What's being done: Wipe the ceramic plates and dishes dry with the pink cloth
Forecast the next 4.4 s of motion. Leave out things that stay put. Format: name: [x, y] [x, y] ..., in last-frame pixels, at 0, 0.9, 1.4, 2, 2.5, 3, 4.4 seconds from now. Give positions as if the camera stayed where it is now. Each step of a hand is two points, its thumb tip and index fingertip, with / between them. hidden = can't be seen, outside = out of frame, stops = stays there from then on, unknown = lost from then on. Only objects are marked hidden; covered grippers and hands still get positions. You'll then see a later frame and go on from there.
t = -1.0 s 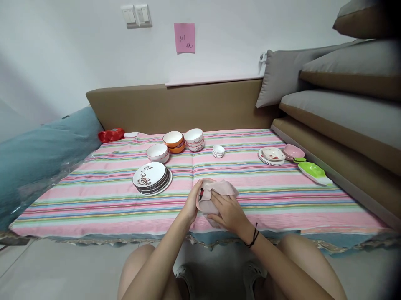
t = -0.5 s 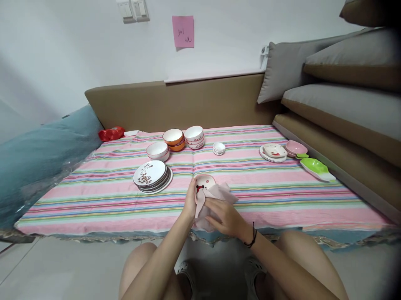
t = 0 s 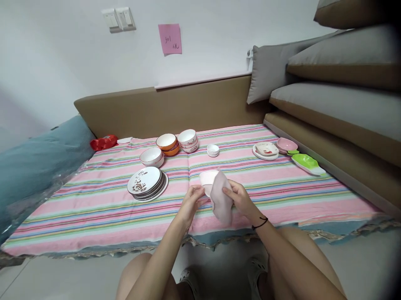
pink cloth: [221, 198] [222, 192] [220, 199] [226, 196] [225, 209] [225, 214] [214, 188]
square pink dish with cartoon cat: [210, 182] [211, 189] [214, 188] [223, 189] [221, 187] [216, 192] [208, 191]
left hand: [203, 187]/[202, 188] [207, 180]/[208, 177] [216, 186]/[218, 184] [228, 197]/[228, 198] [222, 199]/[229, 194] [211, 186]/[213, 196] [200, 181]/[203, 177]
right hand: [221, 188]/[219, 189] [222, 186]/[213, 176] [222, 183]/[215, 174] [229, 177]/[220, 174] [224, 178]/[221, 178] [224, 178]/[222, 186] [204, 206]/[203, 188]

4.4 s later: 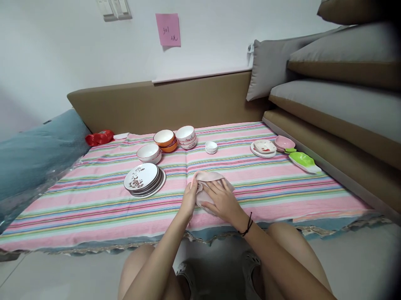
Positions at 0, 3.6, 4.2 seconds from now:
pink cloth: [212, 185] [232, 297] outside
square pink dish with cartoon cat: [206, 188] [207, 242] outside
left hand: [198, 178]/[200, 174] [214, 274]/[204, 234] outside/[207, 281]

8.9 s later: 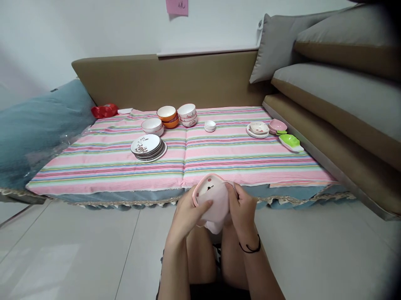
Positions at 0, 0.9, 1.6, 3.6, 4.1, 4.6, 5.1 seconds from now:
pink cloth: [215, 208] [209, 203] [212, 203] [214, 199] [220, 233] [216, 198] [210, 197]
square pink dish with cartoon cat: [207, 188] [199, 190] [200, 189] [200, 188] [202, 190] [213, 183] hidden
right hand: [228, 186]/[226, 196] [220, 191]/[219, 192] [220, 192]/[227, 201] [228, 185]/[222, 178] [223, 189]/[228, 200] [228, 187]/[233, 199] [224, 187]/[225, 197]

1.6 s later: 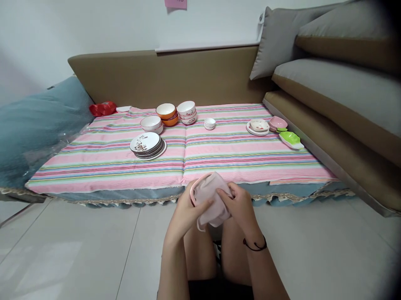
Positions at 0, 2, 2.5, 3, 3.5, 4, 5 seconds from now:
pink cloth: [212, 201] [214, 197] [220, 231] [217, 196] [210, 195] stops
square pink dish with cartoon cat: [200, 187] [200, 185] [202, 188] [213, 181] hidden hidden hidden
left hand: [210, 198]/[208, 176] [203, 188]/[207, 181] [204, 191]/[211, 182] [203, 186]/[202, 197] [190, 181]/[196, 181] stops
right hand: [220, 190]/[228, 199] [228, 183]/[222, 175] [223, 186]/[228, 197] [228, 184]/[233, 197] [224, 184]/[226, 194] [223, 185]/[220, 189] [224, 183]/[219, 185]

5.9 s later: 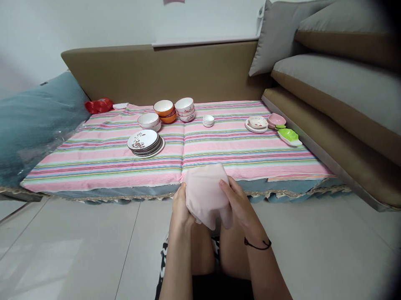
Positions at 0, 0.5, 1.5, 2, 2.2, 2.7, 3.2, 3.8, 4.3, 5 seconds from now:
pink cloth: [207, 193] [210, 193] [226, 207] [216, 207] [216, 210] [217, 212] [218, 210] [216, 205] [215, 204] [214, 213]
square pink dish with cartoon cat: hidden hidden [211, 194] [203, 192] [205, 193] [204, 199] [205, 201] [206, 192] [201, 192] [215, 181]
right hand: [221, 181]/[216, 182] [224, 181]/[219, 183] [218, 185]/[220, 191] [211, 187]/[214, 186] [219, 183]/[220, 195] [220, 185]/[231, 198] [221, 188]/[229, 198] [221, 195]/[223, 199] [216, 193]/[217, 194] [227, 185]/[229, 191]

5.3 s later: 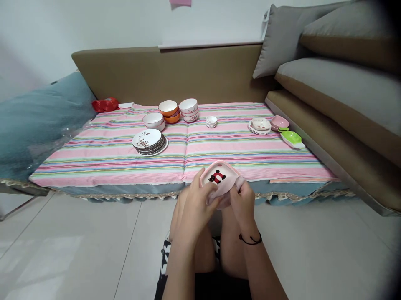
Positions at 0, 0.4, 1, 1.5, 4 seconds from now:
pink cloth: [224, 198] [213, 205] [210, 194] [215, 210] [222, 192]
left hand: [220, 195]/[218, 194] [197, 181]/[199, 180] [181, 180]/[184, 181] [208, 189]/[207, 181] [202, 179]/[209, 177]
right hand: [232, 183]/[234, 191] [220, 187]/[224, 196] [227, 183]/[236, 195] [226, 183]/[233, 196] [239, 176]/[236, 174]

